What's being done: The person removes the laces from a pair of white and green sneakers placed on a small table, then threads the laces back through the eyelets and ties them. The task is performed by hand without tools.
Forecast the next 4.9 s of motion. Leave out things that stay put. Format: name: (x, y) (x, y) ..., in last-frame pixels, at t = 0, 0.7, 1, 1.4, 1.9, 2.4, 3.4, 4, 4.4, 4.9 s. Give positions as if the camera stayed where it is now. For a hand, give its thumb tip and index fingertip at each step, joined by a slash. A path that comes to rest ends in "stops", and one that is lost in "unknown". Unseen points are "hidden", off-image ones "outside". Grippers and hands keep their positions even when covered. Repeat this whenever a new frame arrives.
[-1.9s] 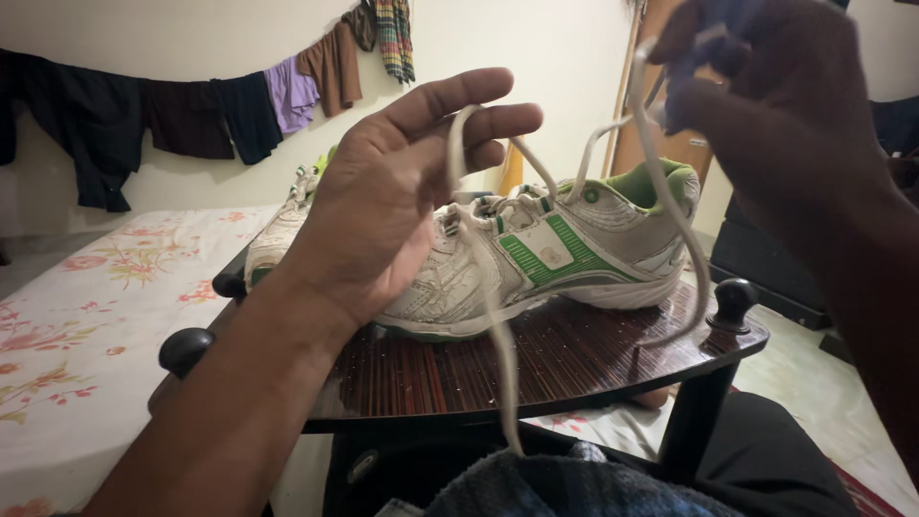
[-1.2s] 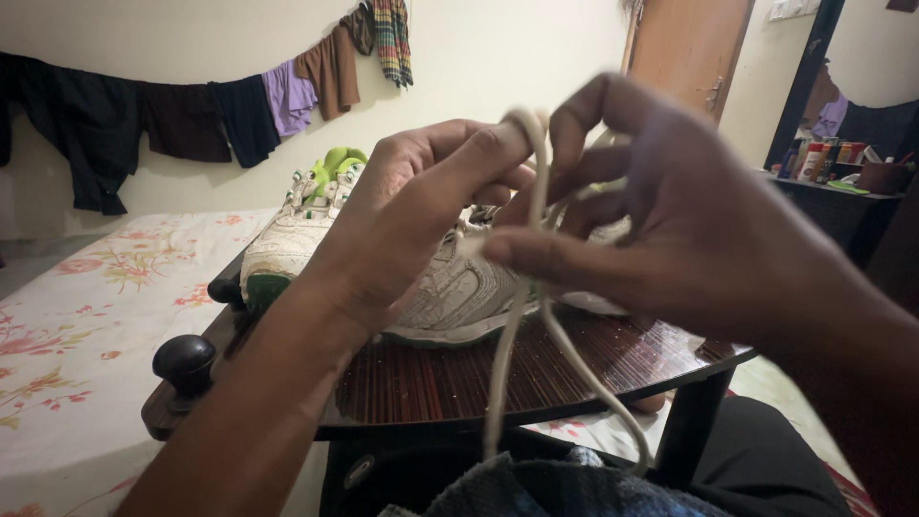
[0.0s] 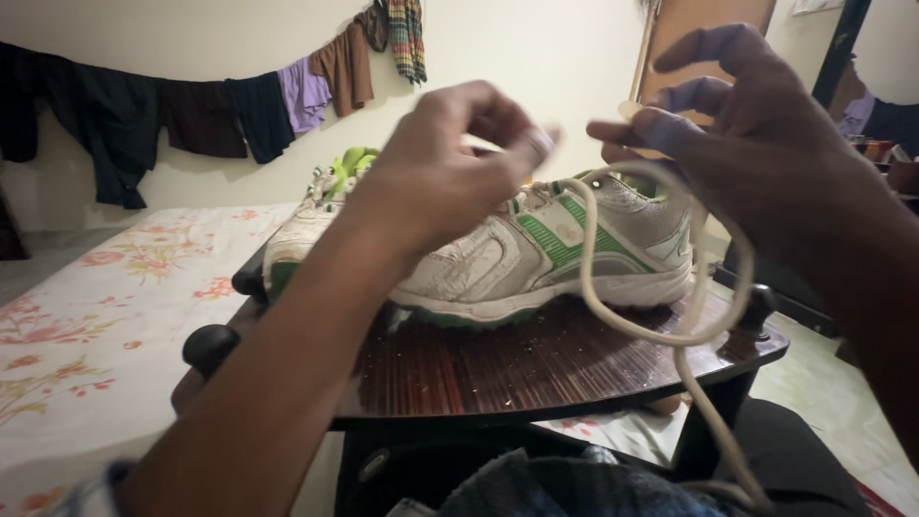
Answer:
white and green sneaker with cream lace: (543, 251) (522, 268) (524, 274) (526, 273) (529, 273) (536, 276) (532, 271) stops
left hand: (558, 138)/(532, 144) (542, 190)/(531, 195) (538, 190)/(529, 204) (544, 182)/(535, 201) (544, 182)/(531, 200) (553, 175)/(542, 193) (552, 182)/(529, 208) (543, 171)/(526, 190) (538, 179)/(518, 207) (527, 187)/(523, 207)
right hand: (642, 116)/(659, 70) (631, 198)/(624, 180) (607, 196)/(597, 192) (578, 197)/(618, 172) (572, 186)/(608, 161) (567, 192)/(620, 164) (585, 181)/(640, 154) (561, 184)/(593, 162) (556, 184)/(616, 156) (563, 196)/(625, 170)

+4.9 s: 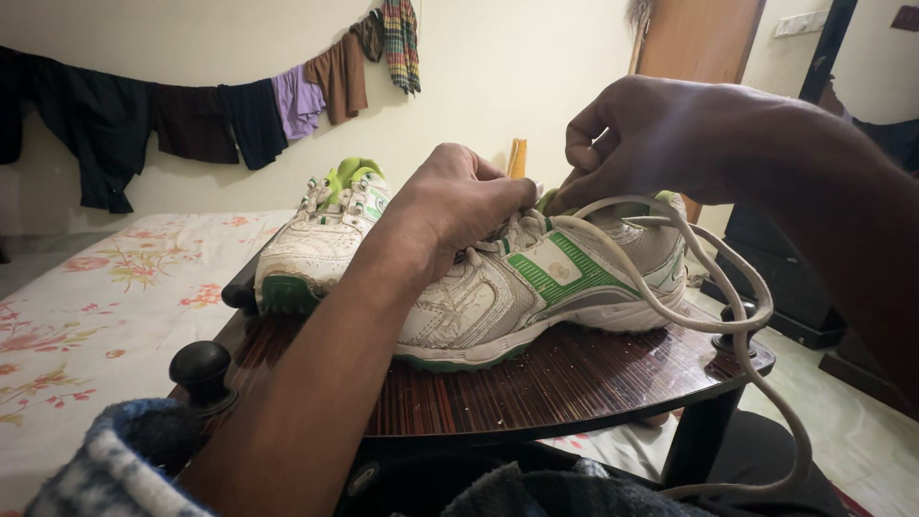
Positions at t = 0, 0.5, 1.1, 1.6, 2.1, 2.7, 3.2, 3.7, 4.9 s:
white and green sneaker with cream lace: (531, 284) (527, 285) (530, 283) (535, 279) (543, 290) (553, 301) (562, 298) (558, 316) (567, 297)
cream shoelace: (623, 261) (624, 262) (627, 263) (627, 256) (636, 249) (619, 324) (610, 278) (627, 318) (547, 254)
left hand: (529, 203)/(525, 222) (528, 208)/(522, 223) (530, 211)/(519, 225) (506, 170)/(516, 212) (509, 131)/(512, 143) (616, 237)/(618, 219) (624, 144)/(600, 183) (708, 259)/(627, 207) (547, 149)/(524, 160)
right hand: (564, 211)/(624, 189) (552, 194)/(584, 189) (577, 170)/(588, 161) (564, 165)/(546, 151) (664, 234)/(599, 217) (696, 280)/(654, 241) (694, 235)/(659, 238) (642, 252)/(624, 224) (584, 265)/(566, 252)

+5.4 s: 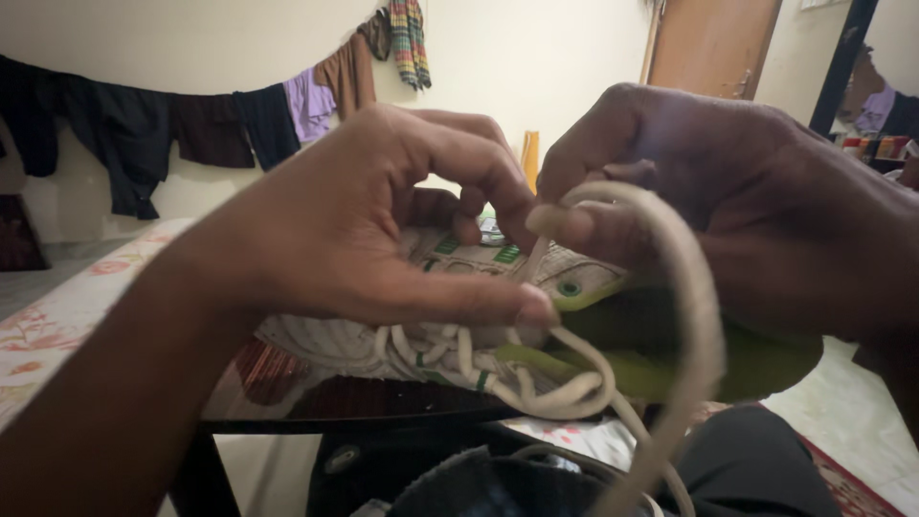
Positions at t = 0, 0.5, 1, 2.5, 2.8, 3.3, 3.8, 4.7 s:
white and green sneaker with cream lace: (538, 309) (532, 311) (533, 313) (538, 313) (546, 317) (507, 308) (536, 305) (540, 286)
cream shoelace: (560, 258) (517, 268) (526, 291) (532, 253) (556, 242) (509, 254) (555, 240) (485, 232)
left hand: (518, 327)/(527, 256) (528, 208)/(512, 190) (513, 256)/(513, 255) (519, 219)/(518, 210) (532, 251)/(535, 236) (482, 236)/(482, 222) (529, 235)/(523, 234) (524, 241)/(514, 224)
right hand: (584, 241)/(564, 223) (568, 283)/(560, 275) (606, 196)/(586, 127) (587, 298)/(558, 263) (589, 336)/(551, 286) (545, 310)/(509, 260) (586, 314)/(548, 266) (605, 317)/(618, 264)

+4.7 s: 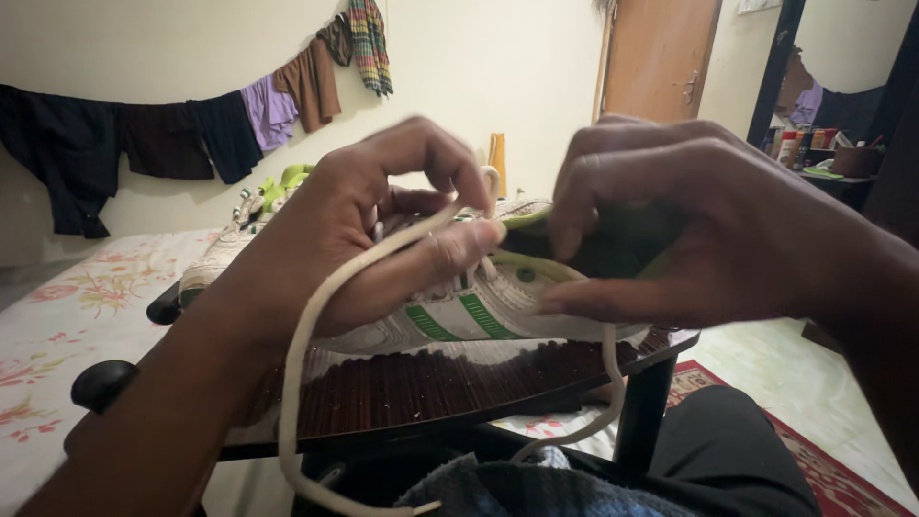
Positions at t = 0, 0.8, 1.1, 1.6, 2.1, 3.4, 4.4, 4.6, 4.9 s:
cream shoelace: (438, 237) (481, 239) (474, 254) (490, 244) (491, 218) (491, 248) (501, 221) (471, 207) (443, 247)
left hand: (477, 243)/(467, 227) (458, 194)/(436, 157) (461, 221)/(460, 203) (481, 251)/(495, 202) (499, 252)/(507, 223) (549, 337)/(488, 250) (501, 209)/(496, 233) (518, 222)/(521, 204) (515, 268)/(516, 218)
right hand: (559, 314)/(569, 261) (685, 101)/(640, 67) (808, 51)/(760, 65) (700, 19)/(598, 45) (606, 169)/(584, 151) (546, 183)/(525, 117) (566, 160)/(539, 100) (509, 244)/(460, 157) (483, 279)/(447, 249)

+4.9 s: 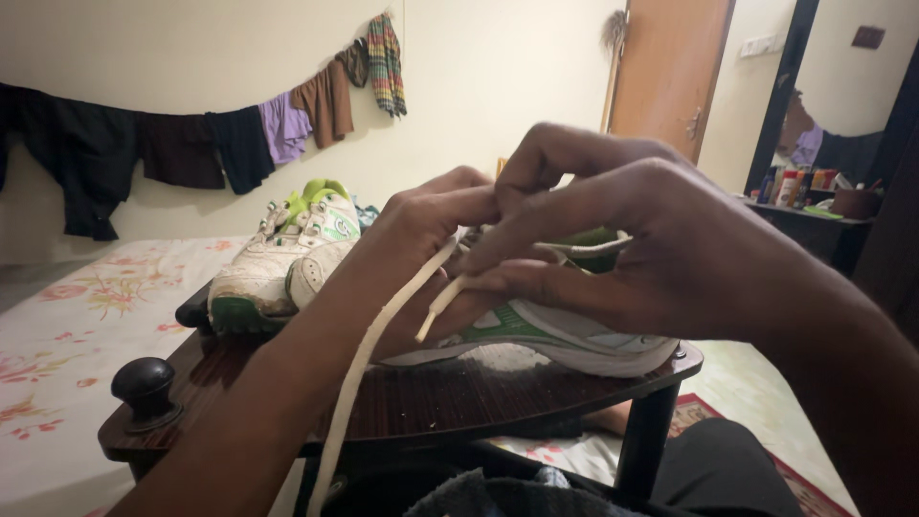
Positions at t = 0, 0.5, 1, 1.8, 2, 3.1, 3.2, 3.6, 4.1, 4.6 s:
white and green sneaker with cream lace: (503, 313) (495, 302) (494, 300) (459, 247) (465, 287) stops
cream shoelace: (467, 266) (472, 222) (463, 212) (451, 233) (450, 266) (473, 284) (471, 282) (468, 278) (464, 277) (462, 272)
left hand: (534, 288)/(535, 241) (544, 270)/(527, 244) (526, 237)/(515, 201) (507, 196)/(511, 193) (498, 268)/(501, 265) (519, 288)/(514, 267) (522, 285)/(513, 269) (521, 282)/(512, 270) (511, 283)/(509, 270) (515, 276)/(511, 263)
right hand: (506, 298)/(473, 268) (536, 252)/(543, 237) (558, 247)/(542, 215) (533, 244)/(537, 226) (551, 298)/(545, 285) (571, 298)/(583, 288) (554, 299)/(576, 282) (557, 307)/(571, 300) (543, 300)/(561, 297) (540, 289)/(548, 280)

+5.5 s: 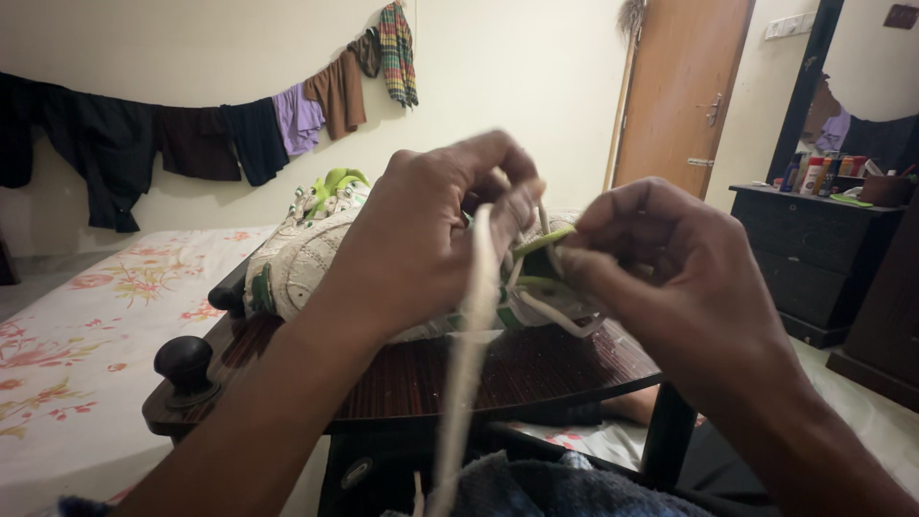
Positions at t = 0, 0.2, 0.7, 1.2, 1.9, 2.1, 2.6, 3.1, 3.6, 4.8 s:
cream shoelace: (503, 258) (511, 253) (529, 256) (499, 246) (508, 245) (506, 246) (495, 225) (524, 223) (507, 219) (513, 238)
left hand: (528, 194)/(538, 193) (535, 162)/(538, 150) (532, 214)/(525, 231) (511, 124)/(510, 133) (519, 161)/(529, 165) (525, 160)/(527, 150) (494, 111)/(509, 104) (555, 223)/(539, 224) (524, 183)/(509, 159) (488, 178)/(490, 177)
right hand: (568, 269)/(579, 247) (567, 258)/(554, 233) (594, 149)/(580, 169) (564, 254)/(549, 252) (570, 234)/(550, 225) (563, 235)/(551, 240) (568, 219)/(541, 215) (605, 181)/(587, 199) (578, 204)/(552, 210) (574, 208)/(600, 229)

